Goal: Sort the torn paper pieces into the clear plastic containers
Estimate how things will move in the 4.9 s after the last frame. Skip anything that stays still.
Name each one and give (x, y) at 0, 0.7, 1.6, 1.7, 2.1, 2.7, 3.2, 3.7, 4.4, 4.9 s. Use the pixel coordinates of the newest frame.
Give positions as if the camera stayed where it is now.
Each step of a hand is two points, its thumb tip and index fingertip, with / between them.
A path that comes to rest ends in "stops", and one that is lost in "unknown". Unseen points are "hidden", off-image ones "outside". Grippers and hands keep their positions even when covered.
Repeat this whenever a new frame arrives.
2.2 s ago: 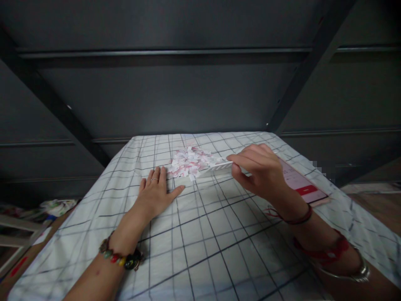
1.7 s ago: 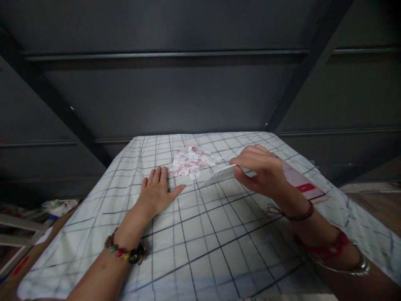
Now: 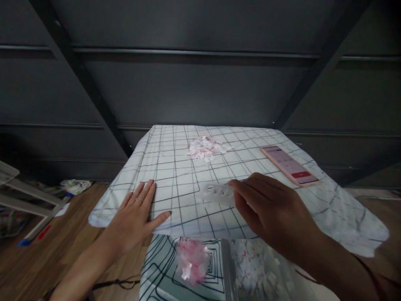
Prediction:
white slotted plastic scraper: (217, 193) (228, 181) (227, 147) (227, 148) (236, 153) (238, 152) (238, 157) (241, 166) (275, 208) (282, 184)
white paper scrap: hidden hidden hidden (213, 157) (217, 158) (221, 167) (222, 173) (229, 186) hidden hidden
left hand: (168, 212)/(154, 184) (166, 205)/(154, 183) (203, 161)/(187, 145) (202, 163)/(187, 147) (204, 164)/(191, 147) (201, 164)/(189, 147) (201, 165)/(189, 148) (201, 176)/(188, 158) unknown
right hand: (237, 191)/(230, 191) (248, 174)/(239, 176) (240, 139)/(236, 143) (241, 140)/(238, 145) (250, 145)/(247, 148) (252, 146)/(250, 148) (253, 149)/(249, 152) (255, 159)/(252, 162) (302, 193)/(298, 200) (308, 176)/(300, 179)

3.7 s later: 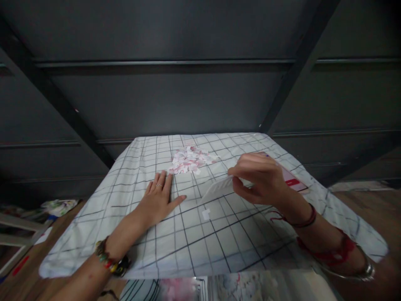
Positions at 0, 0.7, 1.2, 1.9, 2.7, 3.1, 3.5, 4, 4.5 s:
white slotted plastic scraper: (219, 189) (256, 248) (262, 213) (213, 165) (212, 169) (209, 168) (203, 167) (208, 171) (204, 167)
right hand: (234, 179)/(231, 183) (285, 227)/(280, 237) (290, 204)/(282, 208) (226, 160)/(223, 164) (226, 160)/(224, 166) (223, 161)/(220, 166) (216, 162)/(213, 166) (220, 162)/(217, 167) (217, 163)/(214, 166)

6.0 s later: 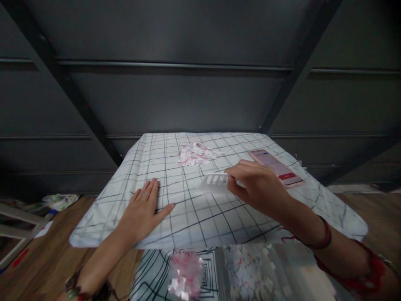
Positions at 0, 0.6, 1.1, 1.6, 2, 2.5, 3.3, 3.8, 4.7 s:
white slotted plastic scraper: (215, 183) (205, 199) (195, 236) (200, 233) (205, 253) (224, 210) (216, 146) (205, 150) (206, 157)
left hand: (171, 204)/(157, 181) (167, 210)/(153, 186) (161, 217)/(147, 191) (160, 218)/(147, 192) (158, 217)/(148, 191) (162, 208)/(149, 188) (190, 159)/(175, 151) (180, 159)/(168, 153) (179, 161)/(168, 155)
right hand: (232, 175)/(231, 182) (226, 193)/(221, 198) (219, 231)/(216, 243) (220, 231)/(216, 238) (240, 268)/(224, 258) (249, 209)/(241, 214) (225, 138)/(220, 141) (216, 143)/(213, 149) (217, 150)/(212, 152)

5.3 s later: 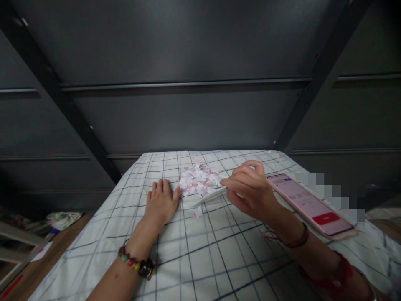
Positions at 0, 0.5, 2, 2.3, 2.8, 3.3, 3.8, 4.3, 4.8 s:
white slotted plastic scraper: (210, 196) (216, 198) (230, 185) (235, 179) (230, 190) (229, 194) (232, 194) (239, 187) (237, 183)
small bunch of white paper scraps: hidden hidden (218, 201) (220, 199) (222, 203) (226, 212) stops
left hand: (178, 190)/(165, 181) (186, 201)/(168, 183) (183, 198)/(166, 182) (184, 198)/(166, 183) (184, 198)/(167, 183) (184, 198)/(167, 182) (183, 197)/(167, 183) (188, 199)/(171, 181) (197, 210)/(183, 181)
right hand: (229, 186)/(221, 189) (232, 184)/(230, 192) (244, 172)/(240, 179) (249, 167)/(245, 173) (245, 175)/(242, 183) (243, 180)/(240, 187) (248, 178)/(245, 186) (254, 171)/(253, 180) (254, 172)/(251, 181)

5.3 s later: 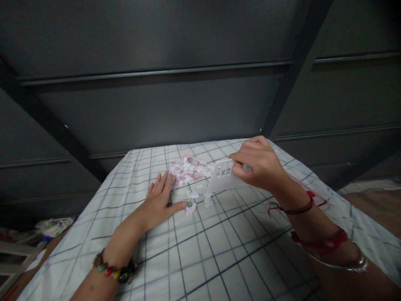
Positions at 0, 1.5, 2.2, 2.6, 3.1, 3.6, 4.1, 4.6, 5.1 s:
white slotted plastic scraper: (224, 176) (226, 205) (236, 251) (225, 269) outside (273, 292) (278, 256) (214, 211) (210, 211)
small bunch of white paper scraps: (208, 200) (214, 241) (221, 294) outside outside hidden hidden hidden hidden
left hand: (186, 202)/(173, 174) (183, 232)/(178, 180) (183, 231)/(169, 192) (174, 272)/(159, 219) (195, 284)/(175, 223) (212, 300)/(190, 234) (186, 240)/(166, 207) (170, 232)/(156, 207) (168, 231)/(156, 208)
right hand: (235, 160)/(235, 169) (245, 185)/(245, 195) (257, 229)/(254, 236) (255, 249)/(257, 264) outside unknown

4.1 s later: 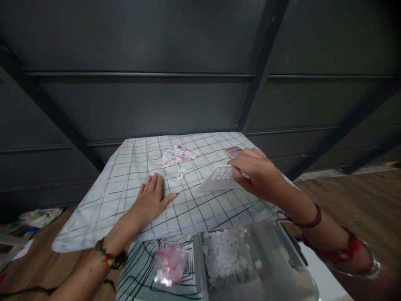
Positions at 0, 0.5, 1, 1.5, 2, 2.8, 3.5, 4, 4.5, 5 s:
white slotted plastic scraper: (219, 178) (193, 170) (191, 170) (189, 164) (195, 168) (197, 171) (196, 171) (196, 177) (190, 188) (177, 217)
pink paper scrap: hidden hidden hidden hidden hidden hidden hidden (184, 186) (178, 198) (165, 224)
left hand: (176, 193)/(162, 177) (165, 191)/(153, 178) (163, 191)/(154, 178) (163, 191)/(155, 179) (162, 191)/(155, 179) (162, 190)/(155, 179) (162, 190)/(155, 179) (162, 190)/(155, 179) (161, 192)/(155, 181) (151, 213)/(148, 194)
right hand: (234, 168)/(232, 174) (204, 161)/(200, 163) (204, 162)/(202, 166) (201, 159)/(197, 160) (208, 162)/(205, 166) (210, 162)/(208, 166) (208, 163)/(207, 168) (209, 167)/(209, 173) (204, 180)/(200, 183) (193, 212)/(188, 216)

